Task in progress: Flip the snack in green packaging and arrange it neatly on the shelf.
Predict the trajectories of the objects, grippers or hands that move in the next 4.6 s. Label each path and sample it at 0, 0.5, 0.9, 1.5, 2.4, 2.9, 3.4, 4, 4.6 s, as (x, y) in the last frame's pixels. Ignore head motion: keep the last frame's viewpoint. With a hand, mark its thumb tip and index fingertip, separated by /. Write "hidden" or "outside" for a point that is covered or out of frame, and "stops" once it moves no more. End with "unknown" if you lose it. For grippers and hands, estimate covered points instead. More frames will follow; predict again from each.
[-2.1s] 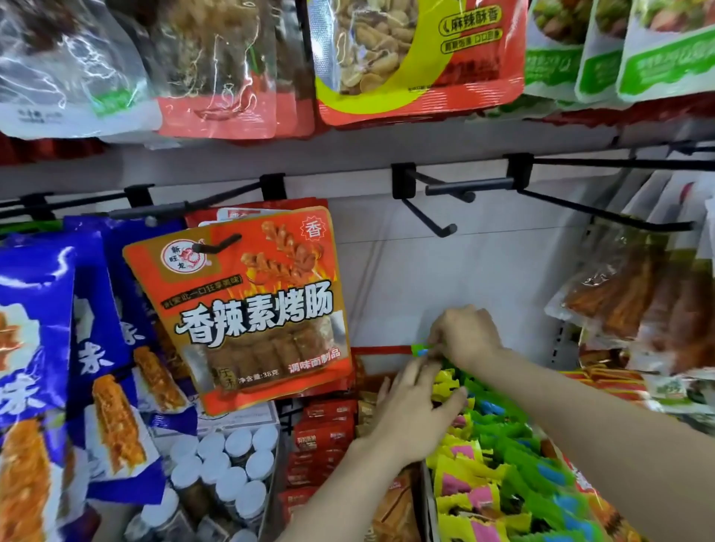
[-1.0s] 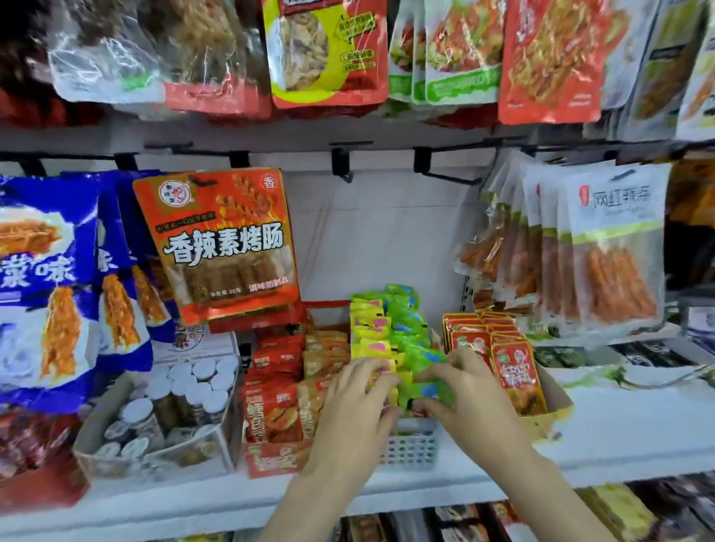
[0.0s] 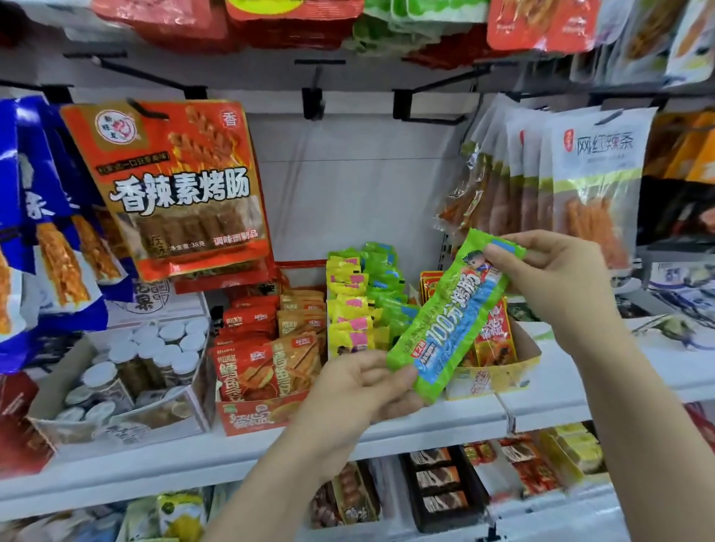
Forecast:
green sausage snack packet: (456, 313) (457, 315) (460, 302) (446, 319) (456, 316) (456, 315) (425, 336) (405, 352) hidden
left hand: (418, 374)/(421, 370) (411, 368)/(406, 371) (385, 334)/(433, 357) (406, 378)/(396, 336) (409, 389)/(429, 354) (397, 340)/(392, 340) (391, 361)/(383, 341) (394, 350)/(390, 314) (394, 358)/(397, 361)
right hand: (482, 245)/(489, 248) (500, 252)/(504, 252) (511, 252)/(509, 248) (488, 279)/(483, 243) (495, 288)/(484, 261) (491, 303)/(487, 277) (440, 329)/(430, 301) (395, 355)/(401, 345) (406, 335)/(411, 329)

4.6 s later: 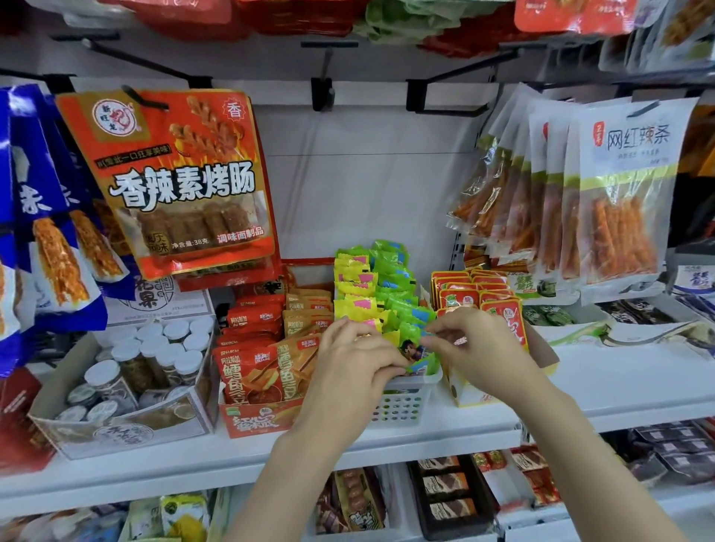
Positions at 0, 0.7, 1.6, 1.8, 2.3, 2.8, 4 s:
green sausage snack packet: (416, 349) (501, 272) (467, 301) (471, 307) (453, 306) (460, 309) (449, 307)
left hand: (404, 364)/(407, 367) (443, 366)/(430, 317) (399, 333)/(439, 347) (426, 357)/(435, 350) (425, 383)/(412, 313) (423, 356)/(398, 296) (375, 340)/(384, 319)
right hand: (417, 340)/(422, 333) (550, 213)/(565, 198) (520, 254)/(511, 241) (519, 255)/(503, 239) (488, 271)/(499, 233) (493, 270)/(487, 250) (514, 295)/(499, 268)

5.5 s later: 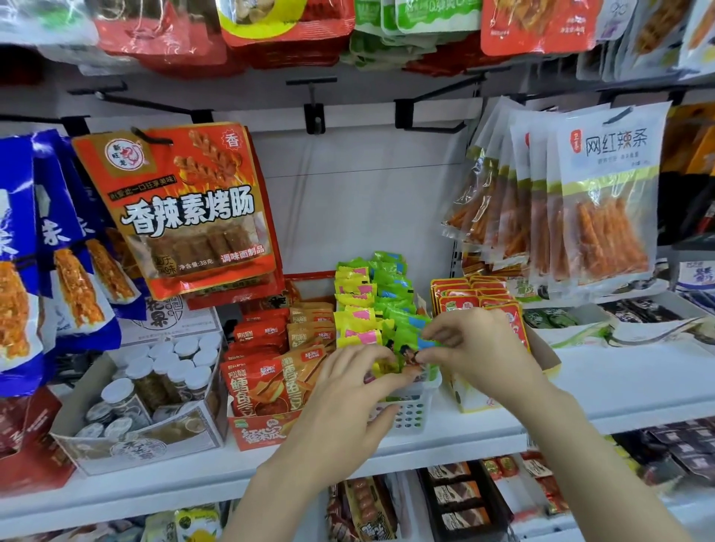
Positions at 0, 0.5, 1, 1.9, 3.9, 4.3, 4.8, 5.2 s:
green sausage snack packet: hidden (411, 329) (414, 326) (431, 320) (425, 333) (413, 329) (433, 297) (505, 269)
left hand: (398, 404)/(413, 373) (405, 402)/(412, 372) (400, 403)/(412, 372) (380, 357)/(365, 367) (404, 378)/(418, 349) (390, 364)/(383, 317) (401, 343)/(386, 292) (424, 370)/(417, 313)
right hand: (415, 359)/(418, 337) (425, 322)/(415, 307) (433, 301)/(445, 305) (503, 270)/(525, 273) (464, 283)/(451, 243) (476, 290)/(475, 264) (494, 272)/(494, 249) (561, 254)/(559, 240)

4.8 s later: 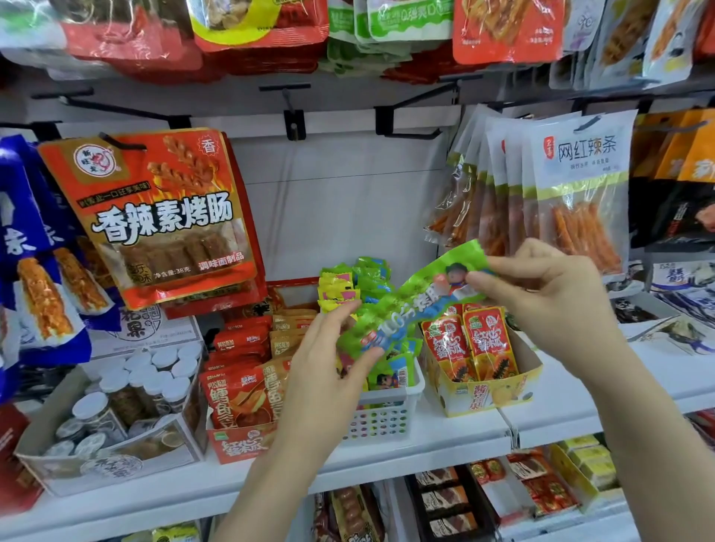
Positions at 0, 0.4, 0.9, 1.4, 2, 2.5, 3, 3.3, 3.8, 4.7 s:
green sausage snack packet: (413, 302) (482, 272) (441, 306) (403, 342) (396, 346) hidden hidden hidden hidden hidden
green sausage snack packet: hidden hidden hidden hidden hidden (395, 331) (507, 290) (466, 316) (446, 321) (428, 325)
left hand: (383, 349)/(367, 297) (407, 375)/(400, 318) (378, 373)/(388, 351) (374, 382)/(394, 361) (380, 388)/(390, 367) (379, 386)/(394, 354) (390, 360)/(378, 311) (427, 387)/(419, 358) (390, 380)/(386, 387) (414, 393)/(405, 340)
right hand: (471, 275)/(471, 253) (534, 257)/(533, 243) (495, 290)/(489, 271) (411, 335)/(412, 320) (414, 337)/(395, 334) (404, 337)/(400, 337) (550, 229)/(550, 224) (509, 252)/(505, 246) (501, 259)/(500, 253) (500, 233)/(442, 260)

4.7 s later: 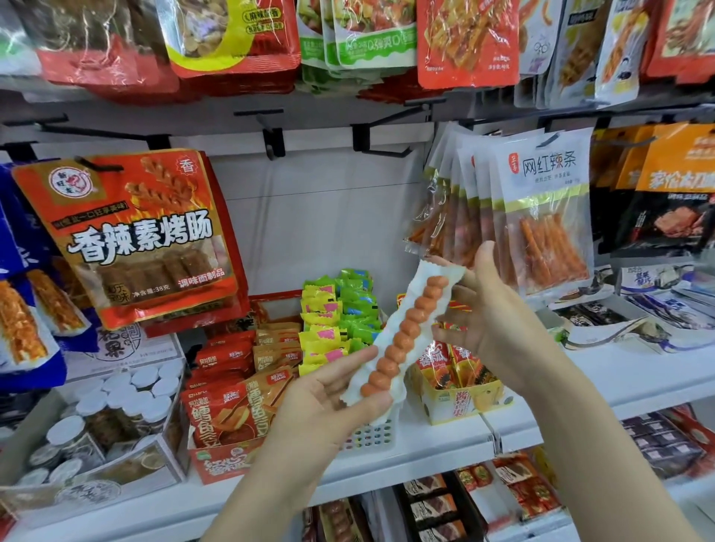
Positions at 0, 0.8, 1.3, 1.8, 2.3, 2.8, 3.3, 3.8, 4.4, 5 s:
green sausage snack packet: (404, 335) (407, 336) (396, 336) (470, 292) (448, 304) (389, 345) (374, 352) hidden hidden hidden
green sausage snack packet: hidden hidden hidden hidden hidden hidden hidden (369, 341) (463, 298) (427, 334)
left hand: (392, 403)/(383, 350) (400, 417)/(381, 342) (368, 376)/(364, 336) (391, 387)/(369, 328) (391, 392)/(375, 353) (382, 403)/(379, 370) (383, 409)/(374, 369) (381, 408)/(373, 370) (390, 393)/(370, 333) (380, 390)/(371, 398)
right hand: (469, 245)/(416, 272) (446, 271)/(433, 277) (462, 261)/(423, 266) (484, 274)/(491, 264) (470, 285)/(467, 268) (374, 345)/(367, 323) (381, 358)/(365, 354) (374, 345)/(378, 335) (498, 237)/(513, 237) (467, 267)/(481, 274)

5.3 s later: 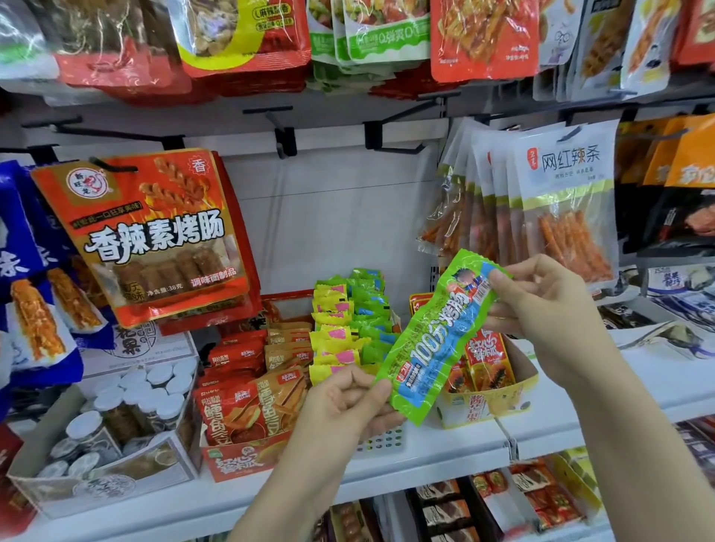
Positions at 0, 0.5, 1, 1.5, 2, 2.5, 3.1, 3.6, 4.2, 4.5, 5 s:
green sausage snack packet: (440, 335) (439, 333) (427, 338) (412, 328) (420, 321) (487, 280) (435, 300) (397, 313) (381, 346) hidden hidden
left hand: (391, 389)/(379, 396) (409, 387)/(422, 370) (408, 404)/(399, 358) (378, 375)/(396, 358) (364, 363)/(356, 336) (405, 398)/(389, 331) (399, 406)/(382, 375) (390, 411)/(385, 376) (391, 407)/(381, 375) (390, 405)/(378, 375) (388, 394)/(380, 373)
right hand: (488, 269)/(500, 277) (475, 264)/(447, 277) (467, 276)/(449, 279) (465, 275)/(440, 262) (463, 274)/(455, 261) (523, 248)/(524, 232) (463, 271)/(458, 248) (422, 292)/(415, 267) (386, 342)/(389, 342) (377, 349)/(375, 355) (377, 347)/(378, 329)

